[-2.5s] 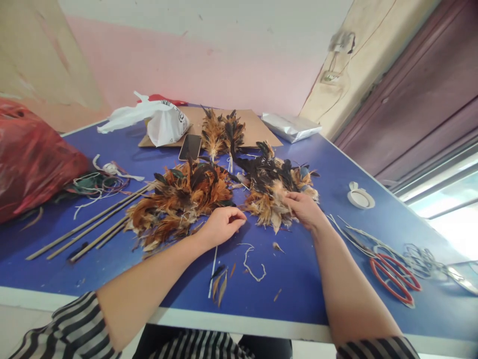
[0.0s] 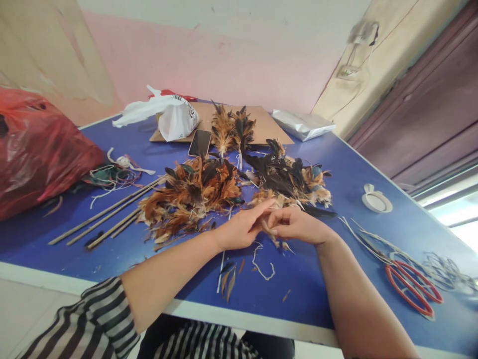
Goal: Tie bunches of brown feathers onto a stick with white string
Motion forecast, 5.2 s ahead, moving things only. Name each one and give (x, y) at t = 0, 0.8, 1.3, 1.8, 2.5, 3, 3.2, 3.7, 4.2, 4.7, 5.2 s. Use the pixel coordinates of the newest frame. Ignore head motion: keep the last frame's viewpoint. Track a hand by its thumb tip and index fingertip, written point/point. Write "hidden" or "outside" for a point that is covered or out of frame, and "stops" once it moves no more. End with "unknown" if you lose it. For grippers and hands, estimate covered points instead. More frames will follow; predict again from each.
small bunch of light brown feathers: (267, 214) (264, 204) (261, 207) (262, 205) (258, 205) (261, 208) (261, 207) (256, 206) (256, 209) stops
left hand: (259, 228)/(275, 202) (259, 210)/(263, 214) (258, 210)/(257, 215) (261, 214)/(257, 215) (257, 213)/(257, 213) (265, 225)/(260, 228) (260, 215)/(259, 215) (256, 212)/(258, 215) (255, 211)/(255, 213) (261, 216)/(259, 219) (262, 220)/(258, 213)
right hand: (275, 232)/(275, 232) (272, 206)/(274, 207) (268, 207)/(268, 209) (269, 204)/(269, 206) (263, 205)/(261, 208) (275, 199)/(277, 204) (269, 203)/(271, 209) (261, 207)/(264, 214) (271, 203)/(273, 210) (259, 212)/(261, 218) (258, 215)/(258, 221)

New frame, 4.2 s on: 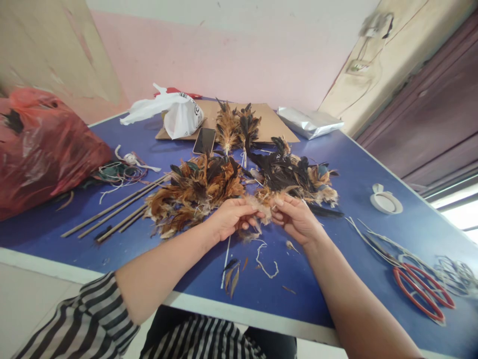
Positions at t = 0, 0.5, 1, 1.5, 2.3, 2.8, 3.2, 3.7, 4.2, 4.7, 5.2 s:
small bunch of light brown feathers: (261, 207) (259, 208) (259, 210) (268, 203) (263, 203) (263, 202) (259, 198) (255, 201) (264, 204) (258, 205) (244, 195)
left hand: (259, 209)/(260, 211) (266, 214)/(264, 217) (267, 218)/(262, 212) (266, 216)/(262, 208) (264, 214)/(263, 214) (268, 217)/(265, 219) (260, 206)/(256, 209) (258, 211)/(256, 213) (259, 212)/(261, 213) (263, 216)/(263, 218) (251, 204)/(251, 204)
right hand: (276, 202)/(278, 209) (264, 210)/(265, 217) (263, 213)/(263, 219) (269, 206)/(274, 212) (262, 206)/(267, 214) (263, 207)/(266, 213) (274, 201)/(272, 204) (271, 218)/(274, 223) (273, 207)/(276, 210) (263, 207)/(265, 211) (270, 206)/(268, 205)

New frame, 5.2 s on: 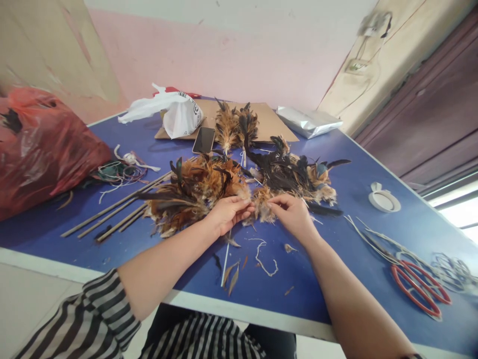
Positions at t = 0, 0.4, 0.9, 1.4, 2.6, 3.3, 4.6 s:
small bunch of light brown feathers: (243, 193) (245, 194) (243, 193) (255, 200) (258, 202) (257, 200) (240, 184)
left hand: (251, 203)/(251, 203) (252, 205)/(254, 206) (252, 203)/(252, 204) (258, 209)/(256, 209) (261, 214)/(259, 216) (259, 212)/(261, 212) (247, 193)/(246, 195)
right hand: (270, 204)/(267, 204) (256, 214)/(260, 218) (267, 204)/(269, 208) (260, 206)/(260, 211) (262, 208)/(262, 212) (261, 206)/(261, 210) (246, 218)/(246, 222)

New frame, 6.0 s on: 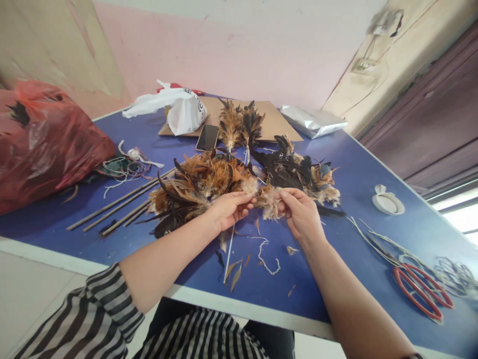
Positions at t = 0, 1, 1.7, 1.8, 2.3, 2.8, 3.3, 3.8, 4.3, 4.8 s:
small bunch of light brown feathers: (249, 186) (255, 198) (261, 203) (259, 197) (240, 173) (248, 186) (258, 197) (258, 195) (262, 194) (259, 198)
left hand: (254, 198)/(254, 197) (259, 209)/(259, 208) (265, 215)/(261, 218) (261, 206)/(259, 208) (247, 185)/(247, 185) (253, 198)/(256, 197) (258, 209)/(266, 206) (258, 207)/(265, 205) (263, 207)/(263, 207) (265, 212)/(266, 214)
right hand: (282, 192)/(280, 195) (270, 206)/(263, 202) (268, 206)/(265, 205) (269, 205)/(267, 203) (239, 232)/(238, 228) (276, 204)/(273, 206) (282, 199)/(279, 201) (277, 202)/(272, 200) (269, 202)/(270, 212) (266, 203)/(268, 207)

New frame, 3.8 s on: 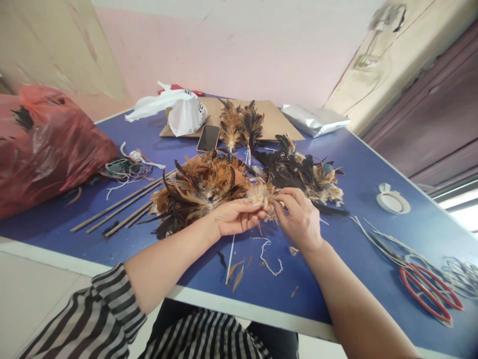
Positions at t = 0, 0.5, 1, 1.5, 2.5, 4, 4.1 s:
small bunch of light brown feathers: (259, 195) (263, 194) (261, 198) (246, 178) (249, 181) (259, 198) (259, 198)
left hand: (259, 208)/(266, 205) (265, 208)/(264, 208) (266, 213)/(268, 214) (253, 193)/(254, 192) (256, 195)/(256, 196) (259, 213)/(263, 213) (259, 213)/(262, 213)
right hand: (278, 202)/(274, 200) (271, 202)/(272, 212) (268, 203)/(270, 207) (296, 188)/(296, 193) (270, 201)/(267, 200) (276, 210)/(266, 204) (275, 210)/(265, 205)

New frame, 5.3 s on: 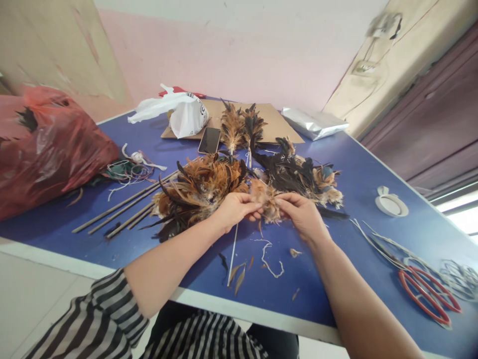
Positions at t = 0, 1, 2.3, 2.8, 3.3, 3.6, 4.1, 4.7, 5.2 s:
small bunch of light brown feathers: (261, 194) (251, 190) (251, 186) (260, 196) (260, 196) (259, 195) (262, 198) (256, 194) (247, 187)
left hand: (263, 206)/(262, 209) (258, 201)/(257, 198) (261, 198)/(261, 198) (268, 210)/(269, 210) (266, 210)/(265, 211) (262, 208)/(262, 209) (268, 213)/(266, 215) (259, 204)/(263, 204) (254, 199)/(256, 198)
right hand: (277, 202)/(275, 203) (279, 211)/(281, 214) (290, 196)/(293, 200) (271, 202)/(274, 207) (279, 198)/(277, 204) (274, 204)/(271, 216) (270, 206)/(272, 213) (275, 203)/(278, 208) (294, 196)/(296, 199)

